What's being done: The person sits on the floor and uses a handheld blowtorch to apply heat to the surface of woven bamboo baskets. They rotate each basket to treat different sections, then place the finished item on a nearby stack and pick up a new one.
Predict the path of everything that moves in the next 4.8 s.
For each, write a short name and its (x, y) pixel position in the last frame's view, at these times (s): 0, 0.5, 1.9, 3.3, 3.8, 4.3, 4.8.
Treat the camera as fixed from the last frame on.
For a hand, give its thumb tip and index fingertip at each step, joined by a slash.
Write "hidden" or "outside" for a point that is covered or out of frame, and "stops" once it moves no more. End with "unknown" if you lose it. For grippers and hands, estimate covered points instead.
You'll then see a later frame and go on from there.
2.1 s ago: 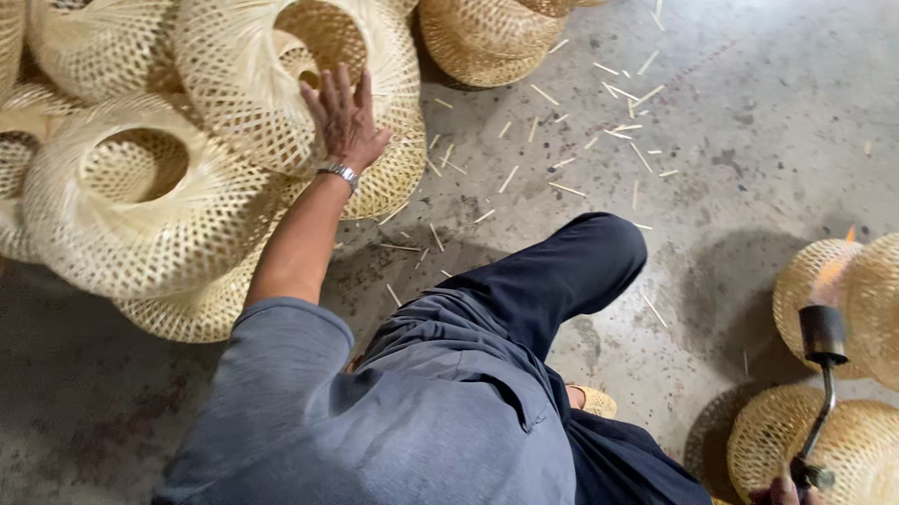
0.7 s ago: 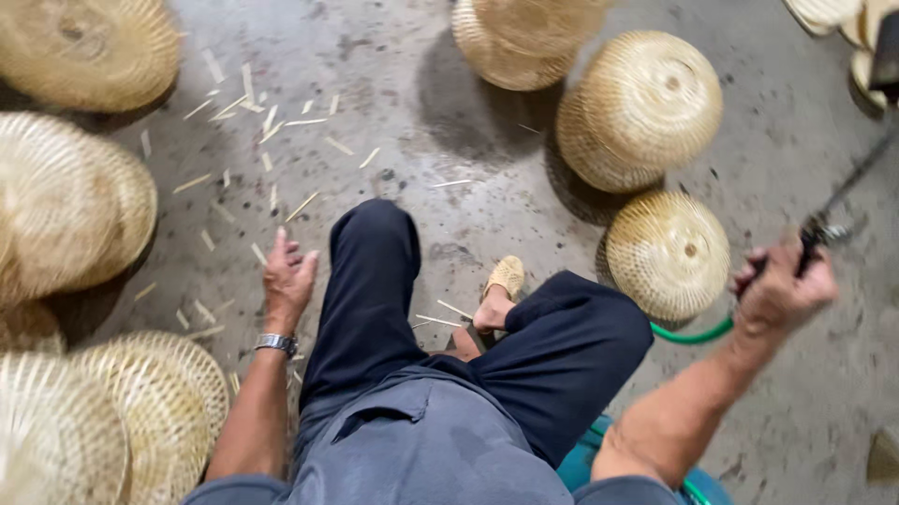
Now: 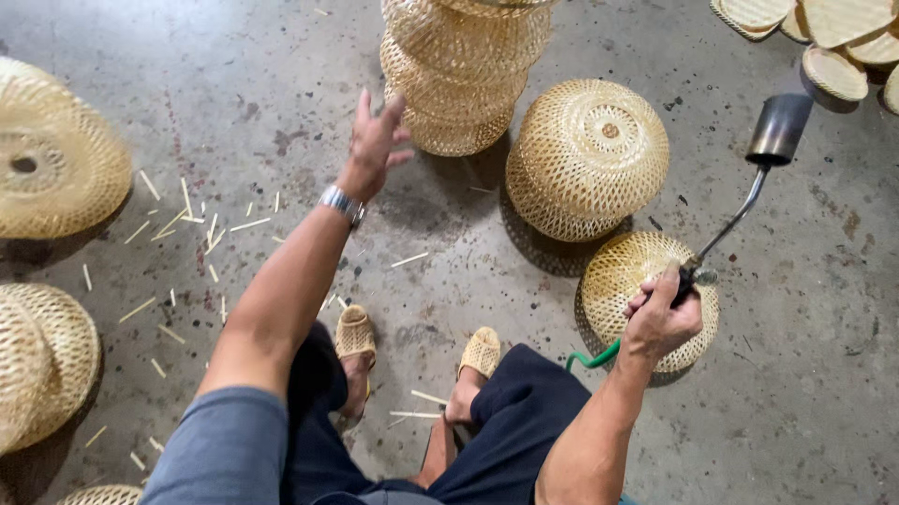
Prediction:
gas blowtorch with green hose: (747, 203) (743, 201) (678, 190) (638, 244) (627, 307) (668, 314) (475, 322)
round woven bamboo basket: (593, 147) (593, 147) (561, 115) (360, 205) (276, 196) (342, 178) (329, 194)
left hand: (400, 98)/(363, 93) (486, 23)/(482, 38) (565, 155)/(564, 116) (279, 206)/(317, 197) (219, 184)/(279, 168) (254, 178)/(311, 170) (254, 180)/(313, 171)
right hand: (678, 266)/(655, 286) (660, 257)/(645, 268) (618, 230)/(612, 242) (590, 323)/(599, 329) (599, 391)/(591, 402) (637, 418)/(622, 431) (540, 442)/(540, 439)

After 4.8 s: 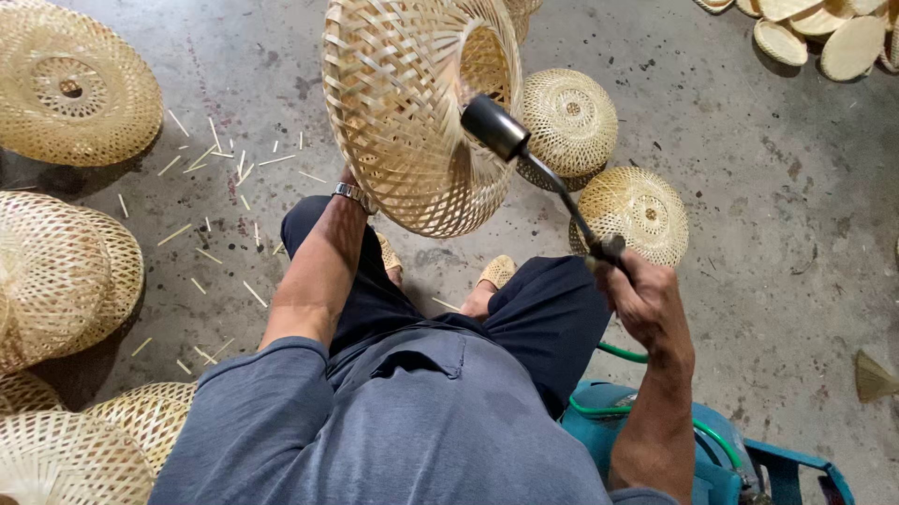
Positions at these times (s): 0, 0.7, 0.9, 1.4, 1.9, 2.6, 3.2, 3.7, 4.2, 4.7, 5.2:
gas blowtorch with green hose: (552, 182) (576, 125) (593, 129) (613, 147) (577, 186) (561, 192) stops
round woven bamboo basket: (421, 109) (401, 129) (387, 125) (372, 108) (367, 96) (364, 84) (385, 85) (398, 90) (395, 104) (410, 118) (405, 109)
left hand: (365, 95)/(403, 97) (334, 109)/(371, 105) (322, 118)/(358, 111) (320, 117)/(355, 109) (324, 109)/(358, 100) (317, 100)/(348, 89) (303, 97)/(333, 79) (294, 82)/(347, 89) (298, 84)/(337, 66) (309, 84)/(381, 81) (312, 84)/(376, 92)
right hand: (602, 264)/(598, 271) (619, 208)/(618, 209) (639, 208)/(636, 212) (656, 223)/(655, 232) (643, 253)/(638, 261) (630, 259)/(623, 273) (623, 260)/(613, 272) (618, 264)/(615, 281) stops

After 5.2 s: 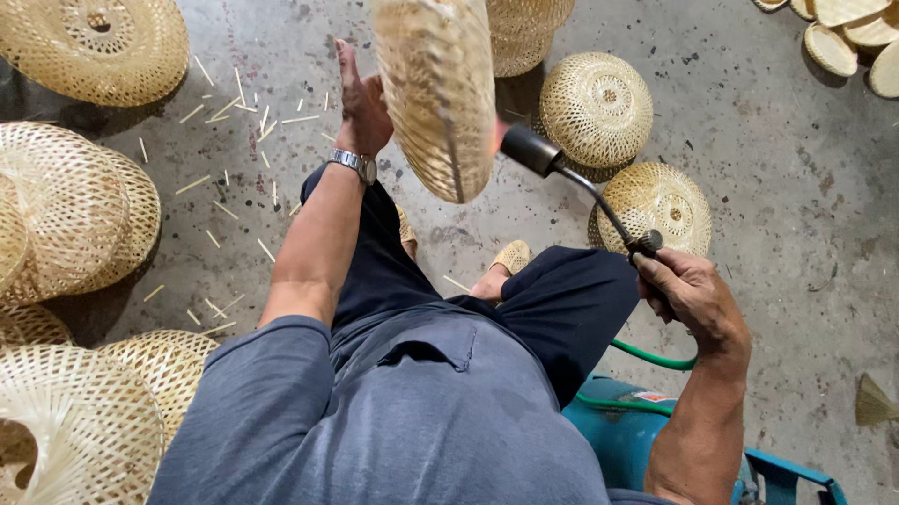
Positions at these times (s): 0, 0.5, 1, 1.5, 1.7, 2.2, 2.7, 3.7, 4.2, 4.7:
gas blowtorch with green hose: (587, 187) (593, 190) (590, 193) (594, 192) (605, 189) (638, 125) (658, 131) (606, 118) (636, 134) (643, 147)
round woven bamboo basket: (435, 87) (450, 96) (455, 110) (455, 108) (453, 109) (452, 133) (432, 125) (433, 110) (434, 114) (394, 96)
left hand: (343, 52)/(406, 66) (348, 64)/(405, 92) (360, 73)/(415, 73) (371, 80)/(420, 91) (387, 85)/(420, 98) (383, 111)/(412, 116) (369, 129)/(401, 130) (378, 110)/(413, 105) (371, 119)/(408, 116) (357, 126)/(394, 119)
right hand: (644, 264)/(640, 285) (644, 266)/(636, 282) (644, 265)/(636, 284) (650, 265)/(643, 283) (659, 258)/(652, 280) (686, 200)/(675, 220) (703, 197)/(693, 223) (664, 196)/(654, 216) (690, 205)/(688, 235) (690, 211)/(686, 239)

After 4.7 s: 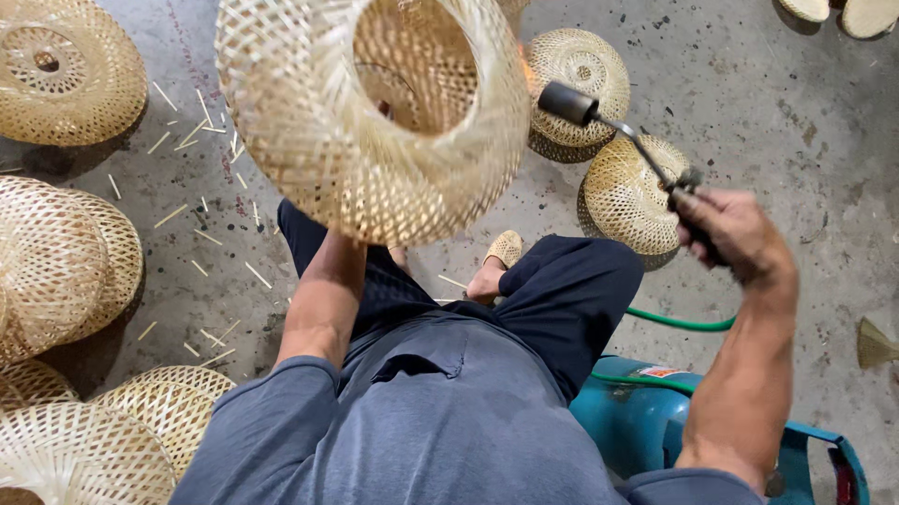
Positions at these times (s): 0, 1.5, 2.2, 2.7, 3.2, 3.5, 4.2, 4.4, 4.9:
gas blowtorch with green hose: (628, 135) (588, 88) (583, 205) (565, 211) (595, 213) (630, 217) (670, 161) (645, 163) (674, 113)
round woven bamboo basket: (374, 101) (408, 86) (398, 92) (410, 86) (387, 88) (385, 116) (457, 170) (444, 130) (482, 149)
left hand: (339, 135)/(376, 124) (449, 142)/(403, 109) (417, 138)/(365, 104) (380, 99)/(376, 97) (350, 107)/(382, 103) (338, 117)/(375, 117) (447, 155)/(424, 142) (458, 170)/(435, 113) (418, 148)/(437, 146)
right hand: (680, 196)/(679, 224) (637, 159)/(633, 181) (628, 284)/(621, 300) (600, 288)/(598, 311) (638, 280)/(623, 290) (679, 272)/(654, 289) (725, 221)/(704, 241) (700, 222)/(691, 242) (642, 196)/(649, 200)

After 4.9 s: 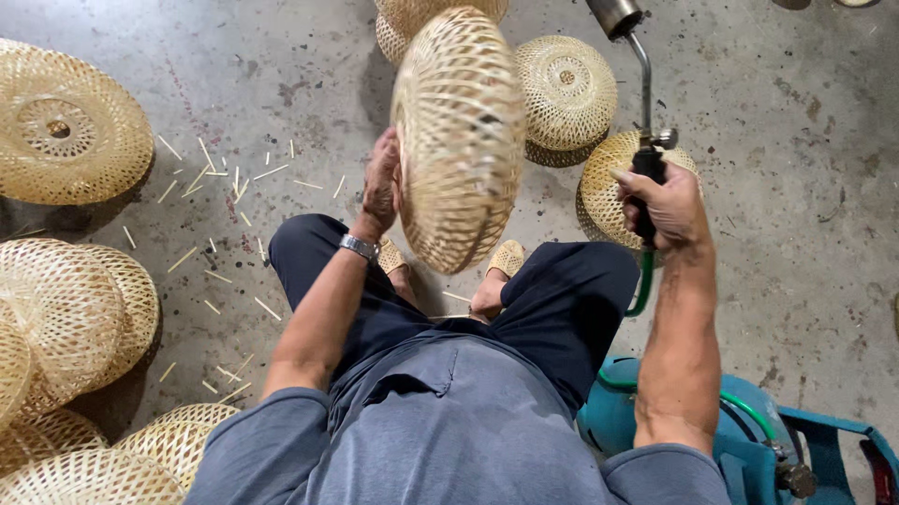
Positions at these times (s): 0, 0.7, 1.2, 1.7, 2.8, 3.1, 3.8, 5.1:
gas blowtorch with green hose: (645, 81) (609, 89) (573, 93) (502, 123) (537, 141) (539, 143) (531, 118) (580, 70)
round woven bamboo basket: (458, 140) (448, 166) (426, 164) (390, 196) (339, 65) (363, 78) (374, 91) (345, 123)
left hand: (393, 147)/(413, 142) (409, 186)/(444, 186) (285, 157)/(318, 137) (245, 188)/(231, 162) (370, 108)/(337, 84) (315, 88)/(326, 87) (299, 102)/(320, 113) (282, 160)/(308, 147)
right hand: (621, 171)/(630, 174) (592, 155)/(596, 168) (571, 176)/(574, 173) (514, 199)/(520, 198) (577, 217)/(574, 234) (579, 221)/(575, 236) (598, 194)/(592, 203) (641, 132)/(645, 162)

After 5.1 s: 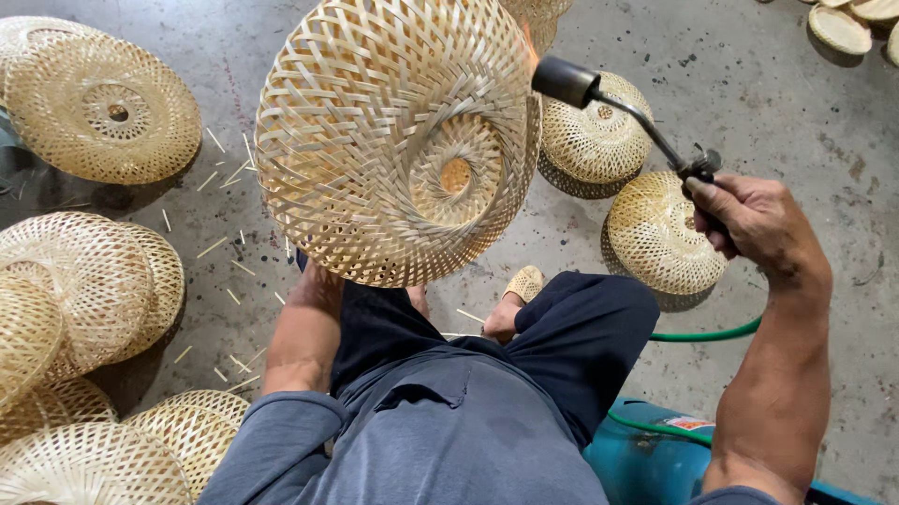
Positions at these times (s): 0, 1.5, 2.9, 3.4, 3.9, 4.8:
gas blowtorch with green hose: (639, 118) (584, 189) (606, 90) (568, 191) (600, 184) (663, 135)
round woven bamboo basket: (398, 137) (392, 106) (444, 127) (423, 111) (397, 102) (444, 130)
left hand: (334, 165)/(360, 155) (341, 136)/(370, 118) (354, 157)/(394, 150) (363, 120)/(381, 109) (334, 129)/(362, 114) (344, 134)/(372, 139)
right hand: (694, 184)/(694, 214) (644, 243)/(649, 272) (665, 163)/(660, 192) (651, 243)/(649, 264) (659, 244)/(660, 268) (713, 194)/(703, 215)

